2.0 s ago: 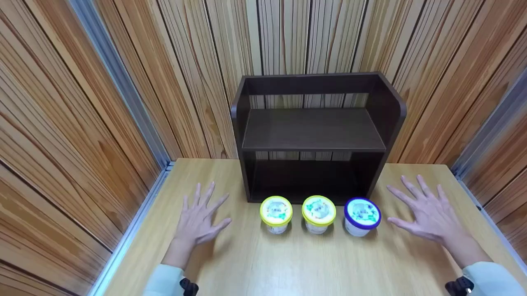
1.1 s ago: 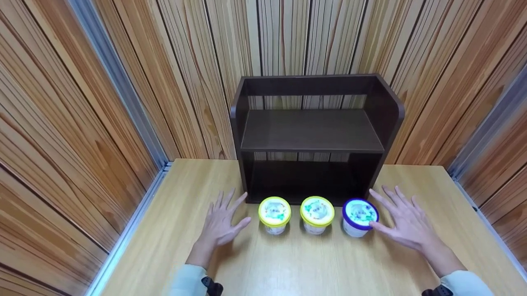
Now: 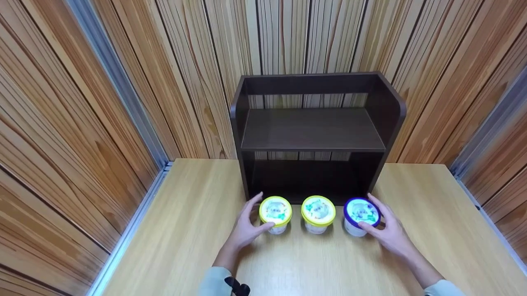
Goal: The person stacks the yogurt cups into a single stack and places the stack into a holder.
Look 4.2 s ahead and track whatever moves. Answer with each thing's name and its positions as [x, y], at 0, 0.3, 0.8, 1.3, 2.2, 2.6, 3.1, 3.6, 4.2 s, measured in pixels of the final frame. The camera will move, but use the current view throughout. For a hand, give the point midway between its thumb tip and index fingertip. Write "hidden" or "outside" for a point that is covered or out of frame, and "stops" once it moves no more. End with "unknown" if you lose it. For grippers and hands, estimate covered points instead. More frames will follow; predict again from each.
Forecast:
yogurt cup with blue lid: [361, 216] [361, 216] [360, 216] [360, 216] [363, 208] [359, 206] [353, 199] [343, 198] [324, 198]
right hand: [368, 208] [366, 211] [365, 212] [365, 212] [369, 205] [365, 203] [358, 197] [347, 196] [327, 196]

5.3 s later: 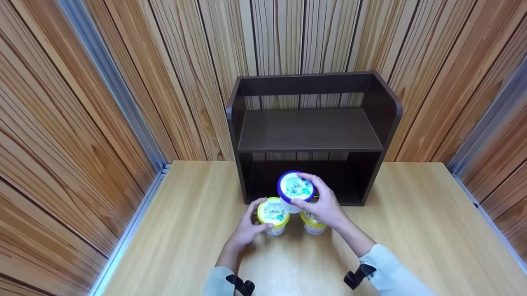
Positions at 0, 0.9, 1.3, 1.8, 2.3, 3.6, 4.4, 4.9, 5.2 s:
yogurt cup with blue lid: [295, 192] [278, 197] [275, 200] stops
right hand: [298, 188] [280, 194] [278, 197] [278, 197] [290, 193] [317, 199] [318, 212] stops

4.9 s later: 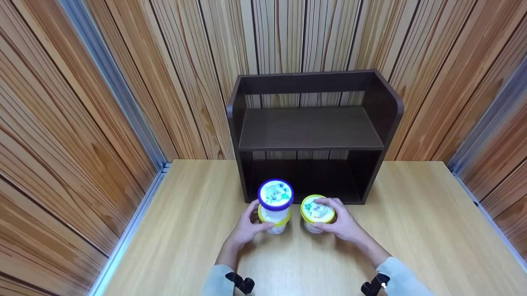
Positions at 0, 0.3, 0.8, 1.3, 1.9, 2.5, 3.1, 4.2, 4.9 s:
yogurt cup with yellow lid: [317, 214] [317, 213] [317, 213] [319, 208] [320, 194] [321, 188] [315, 178] [284, 174] [278, 178]
right hand: [318, 214] [318, 213] [318, 213] [320, 208] [321, 196] [322, 187] [316, 176] [284, 173] [278, 177]

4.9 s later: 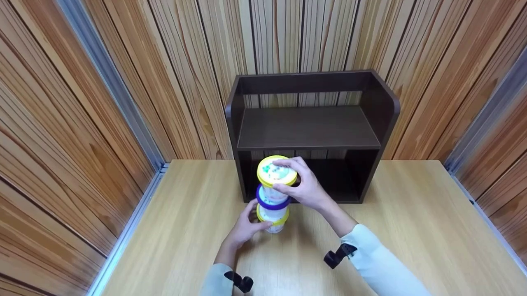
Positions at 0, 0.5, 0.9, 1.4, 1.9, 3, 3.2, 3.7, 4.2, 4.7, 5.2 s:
right hand: [277, 176] [276, 178] [275, 178] [279, 173] [289, 172] [302, 191] [299, 196] [292, 208] [287, 211] [284, 212] [283, 211]

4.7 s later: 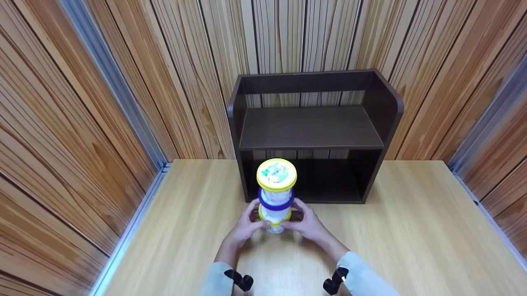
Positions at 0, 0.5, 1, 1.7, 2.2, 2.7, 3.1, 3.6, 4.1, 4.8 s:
left hand: [271, 210] [271, 210] [272, 211] [267, 206] [254, 191] [249, 175] [246, 157] [242, 135] [240, 117] [241, 116]

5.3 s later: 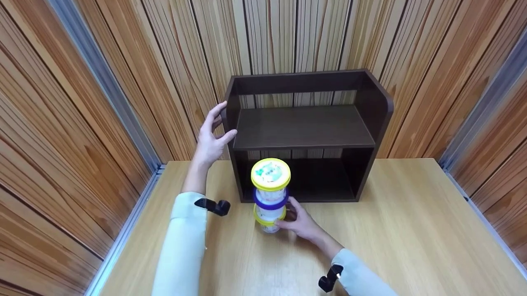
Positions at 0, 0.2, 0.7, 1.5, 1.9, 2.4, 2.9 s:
yogurt cup with blue lid: [270, 201] [270, 201] [271, 201] [272, 199] [274, 199] [280, 198] [288, 194]
yogurt cup with yellow lid: [270, 179] [270, 179] [271, 180] [273, 178] [274, 177] [280, 174] [289, 169]
yogurt cup with yellow lid: [270, 220] [270, 220] [270, 220] [272, 219] [274, 219] [279, 218] [286, 218]
right hand: [281, 211] [280, 212] [281, 212] [282, 210] [284, 210] [289, 208] [297, 208]

